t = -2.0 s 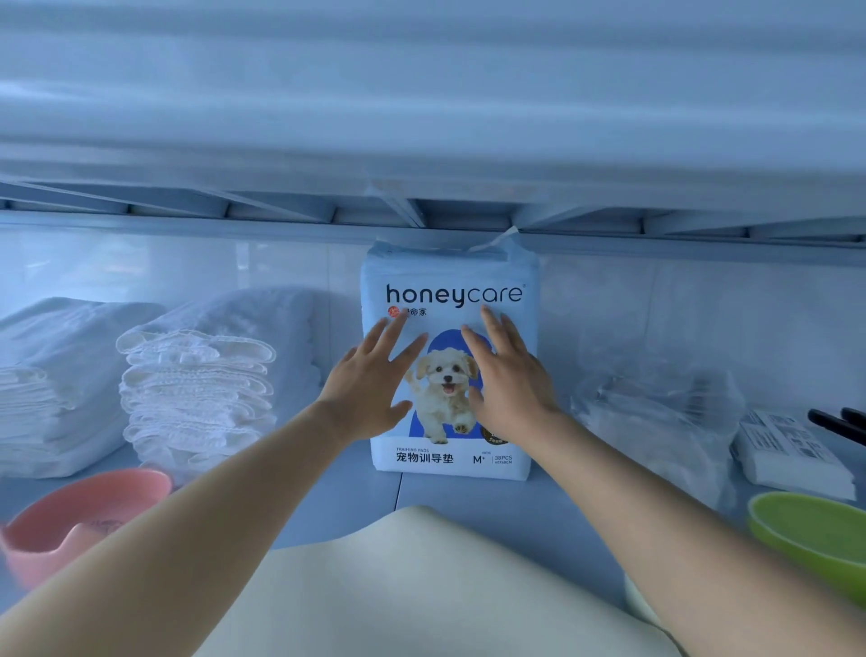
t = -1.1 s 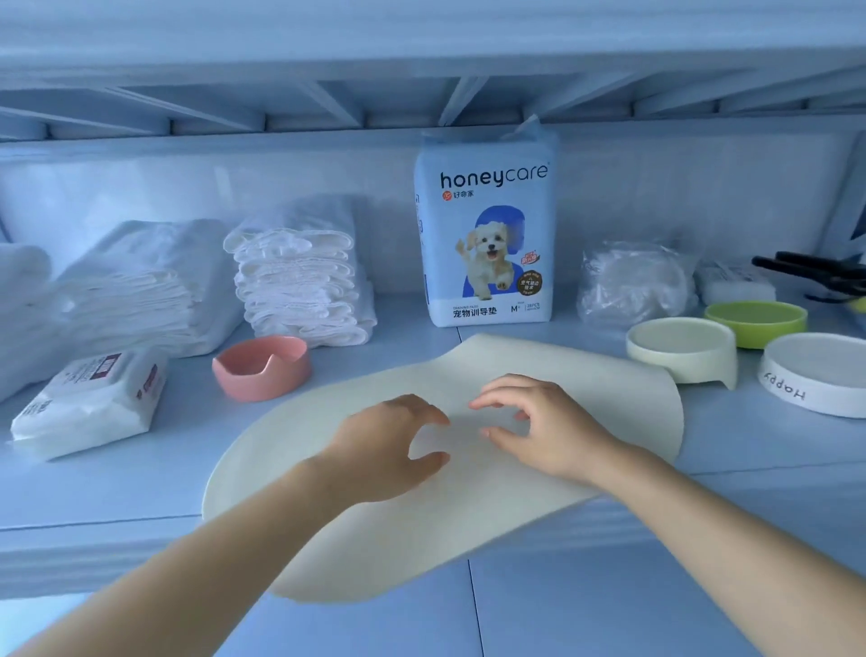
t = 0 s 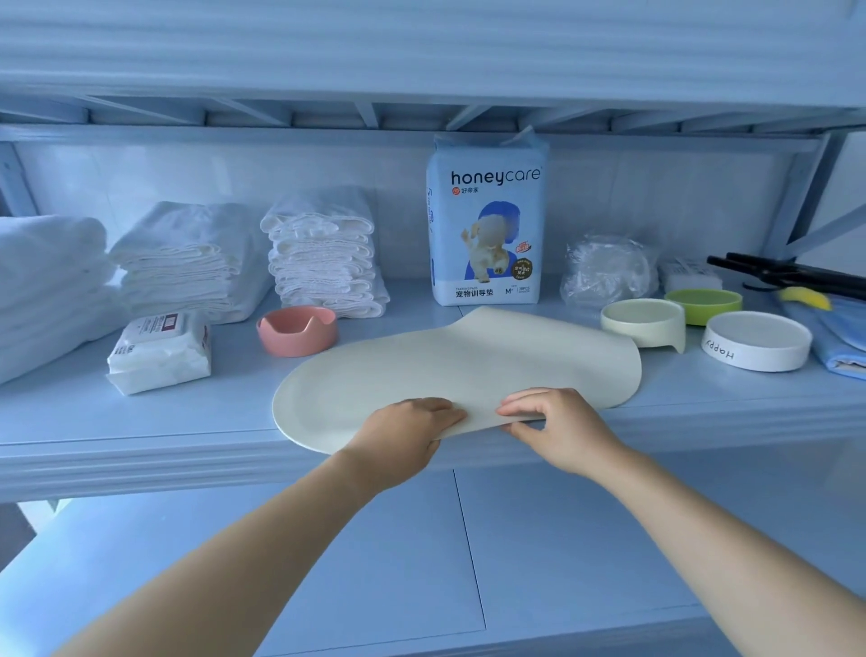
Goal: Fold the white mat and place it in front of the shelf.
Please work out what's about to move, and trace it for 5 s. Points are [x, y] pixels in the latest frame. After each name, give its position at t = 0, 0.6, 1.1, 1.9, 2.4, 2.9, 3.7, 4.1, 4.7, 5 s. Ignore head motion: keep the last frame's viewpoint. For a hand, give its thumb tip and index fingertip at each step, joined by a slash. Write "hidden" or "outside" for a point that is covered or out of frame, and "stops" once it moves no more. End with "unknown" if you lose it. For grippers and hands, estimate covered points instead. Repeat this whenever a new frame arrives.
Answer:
white oval mat: [453, 379] [448, 378] [452, 370] [456, 386] [458, 399] [463, 409] [470, 389] [470, 391] [474, 387] [467, 386]
left hand: [435, 428]/[469, 406] [377, 419]/[407, 402] [367, 409]/[387, 399] [413, 390]/[425, 384] [407, 336]/[419, 334] [414, 334]/[412, 320] [427, 320]/[427, 318] [420, 325]/[427, 318] [408, 330]/[391, 314] [398, 331]/[373, 311]
right hand: [504, 428]/[498, 415] [482, 424]/[481, 407] [483, 404]/[482, 409] [474, 396]/[474, 401] [465, 348]/[458, 349] [452, 344]/[452, 321] [467, 317]/[477, 322] [469, 318]/[468, 319] [471, 323]/[464, 319] [476, 326]/[468, 325]

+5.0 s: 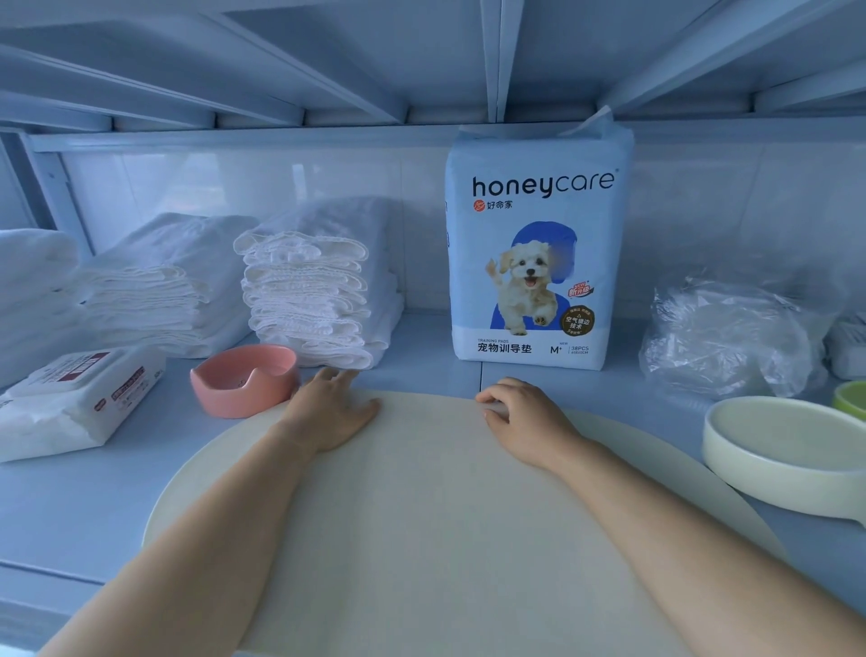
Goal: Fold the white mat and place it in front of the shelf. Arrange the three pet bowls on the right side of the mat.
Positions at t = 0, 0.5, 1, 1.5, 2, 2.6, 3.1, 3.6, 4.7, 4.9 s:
cream pet bowl with paw print: [789, 455] [789, 455] [789, 455] [789, 455] [789, 455] [789, 455] [789, 456] [831, 460] [785, 430] [767, 436]
left hand: [377, 399]/[355, 364] [350, 399]/[338, 378] [468, 445]/[482, 425] [478, 475]/[476, 418] [530, 495]/[506, 459] [646, 502]/[648, 477] [794, 496]/[784, 446] [848, 508]/[844, 437] [764, 414]/[723, 388] [741, 409]/[713, 399]
right hand: [487, 408]/[478, 401] [492, 413]/[479, 401] [513, 438]/[507, 436] [516, 478]/[529, 437] [597, 528]/[585, 505] [776, 539]/[746, 500] outside/[839, 461] outside [841, 507]/[812, 455] [830, 493]/[793, 466]

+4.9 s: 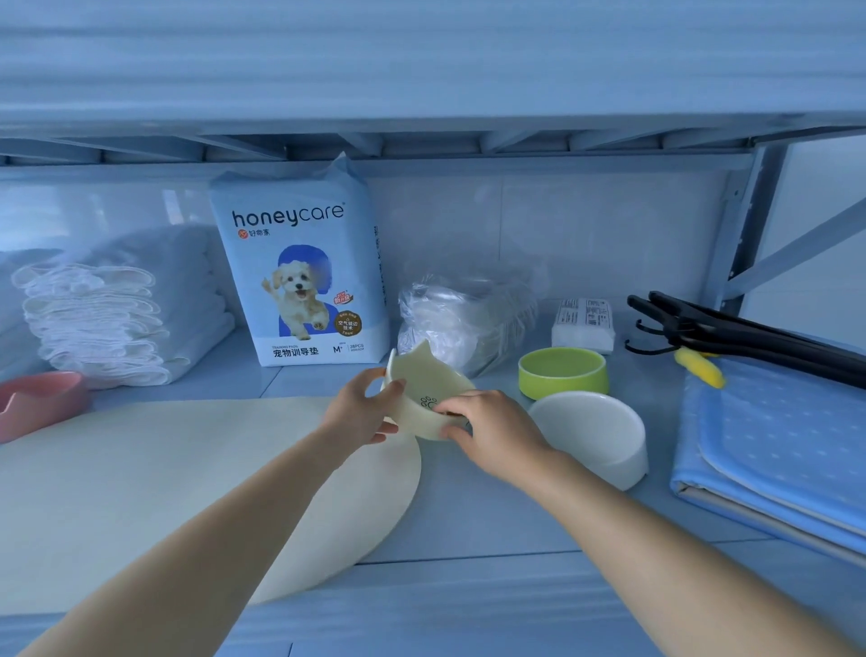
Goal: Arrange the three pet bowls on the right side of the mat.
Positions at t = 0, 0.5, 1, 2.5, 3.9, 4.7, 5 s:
cream pet bowl with paw print: [429, 394] [430, 407] [427, 404] [464, 406] stops
white pet bowl: [589, 439] [589, 439] [589, 439] [578, 431] [553, 408] [557, 441] [563, 446]
left hand: [402, 376]/[397, 373] [402, 423]/[397, 381] [398, 415]/[406, 394] [577, 475]/[585, 424] [517, 368]/[547, 362] [523, 389]/[541, 384] [502, 400]/[518, 394]
right hand: [442, 426]/[430, 412] [462, 425]/[449, 421] [454, 418]/[453, 405] [616, 424]/[602, 416] [627, 396]/[592, 377] [611, 465]/[605, 447] [606, 468]/[609, 464]

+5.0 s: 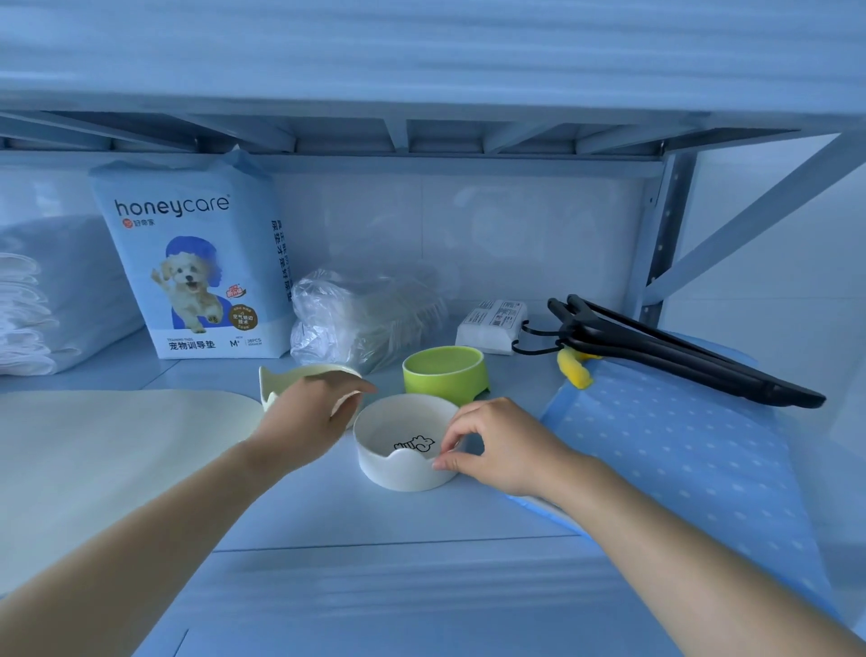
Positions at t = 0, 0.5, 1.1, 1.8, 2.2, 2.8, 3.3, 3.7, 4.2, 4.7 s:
cream pet bowl with paw print: [304, 393] [314, 401] [320, 413] [325, 429] stops
green pet bowl: [445, 373] [445, 373] [445, 373] [445, 373] [439, 372] [444, 369] [455, 372] [457, 372] [455, 356] [458, 359]
left hand: [352, 395]/[372, 389] [301, 425]/[311, 407] [336, 430]/[343, 407] [391, 375]/[397, 367] [377, 354]/[386, 350] [401, 367]/[413, 357] [409, 378]/[445, 351] [426, 375]/[447, 348] [440, 326]/[466, 309] [464, 318]/[480, 312]
right hand: [426, 463]/[437, 459] [413, 449]/[429, 447] [416, 448]/[432, 447] [456, 374]/[449, 362] [451, 381]/[432, 350] [458, 390]/[441, 373] [458, 385]/[453, 359] [458, 372]/[454, 356] [475, 344]/[470, 327] [497, 354]/[468, 323]

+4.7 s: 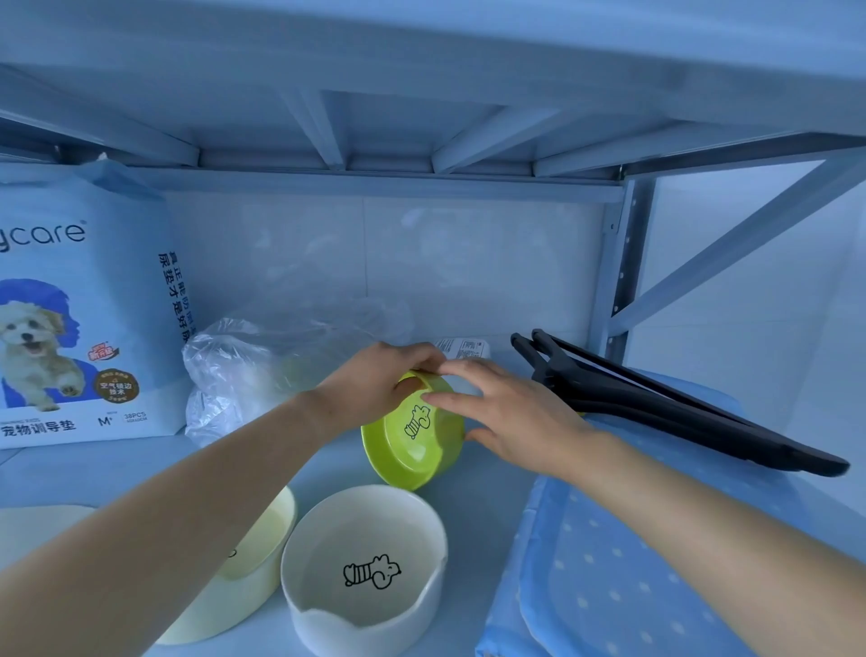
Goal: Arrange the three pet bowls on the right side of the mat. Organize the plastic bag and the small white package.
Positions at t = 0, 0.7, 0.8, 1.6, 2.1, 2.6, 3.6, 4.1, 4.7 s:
green pet bowl: [413, 431] [419, 444] [425, 446] [427, 459] stops
clear plastic bag with white contents: [284, 368] [284, 368] [284, 368] [284, 368] [284, 368] [269, 390] [265, 389] [260, 388] [281, 368]
left hand: [418, 381]/[439, 372] [398, 427]/[415, 408] [409, 443]/[419, 429] [380, 450]/[395, 442] [239, 387]/[258, 346] [241, 388]/[258, 352] [265, 387]/[281, 348] [275, 389]/[283, 351] [301, 339]/[296, 301]
right hand: [464, 428]/[424, 391] [455, 465]/[451, 427] [450, 474]/[449, 434] [417, 447]/[431, 440] [284, 398]/[282, 356] [247, 386]/[262, 353] [308, 387]/[301, 356] [297, 391]/[301, 357] [415, 349]/[411, 326]

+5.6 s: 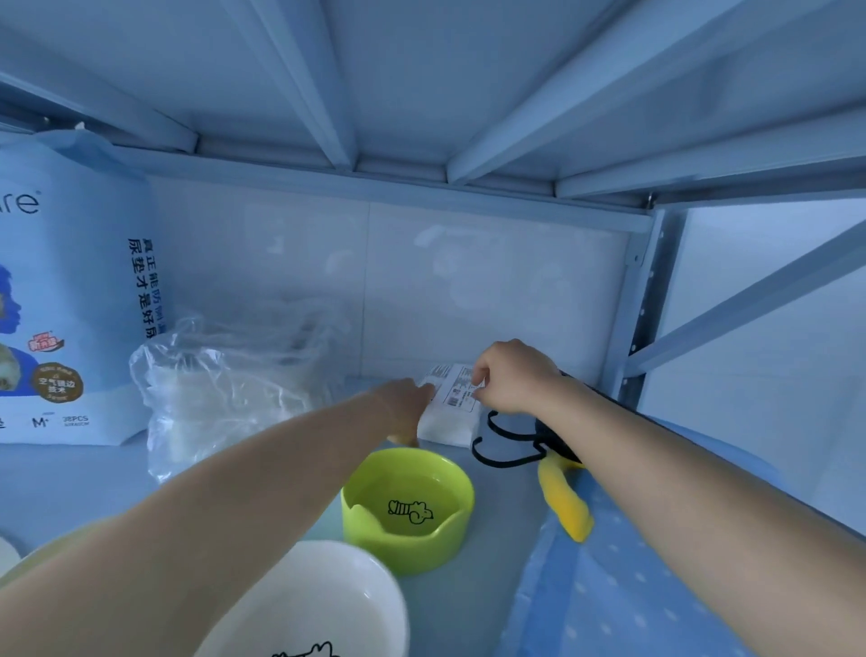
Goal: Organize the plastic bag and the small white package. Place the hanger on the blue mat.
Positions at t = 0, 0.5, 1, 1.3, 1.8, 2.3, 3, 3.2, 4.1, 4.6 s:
small white wipes package: [451, 404] [446, 386] [425, 384] [423, 383] [427, 415] stops
black hangers: [568, 433] [568, 433] [568, 433] [568, 433] [568, 433] [568, 433] [568, 433] [568, 433] [666, 450] [691, 485]
left hand: [416, 447]/[427, 393] [419, 369]/[422, 362] [405, 294]/[403, 299] [397, 357]/[408, 324] [417, 403]/[427, 391] [394, 425]/[419, 394] [403, 432]/[414, 398] [403, 426]/[415, 396] [580, 527]/[593, 508] outside/[647, 601]
right hand: [479, 389]/[470, 380] [458, 380]/[468, 362] [445, 345]/[455, 325] [444, 338]/[458, 325] [474, 338]/[456, 336] [434, 427]/[442, 405] [443, 425]/[440, 400] [453, 403]/[443, 394] [691, 503]/[672, 483] outside/[680, 580]

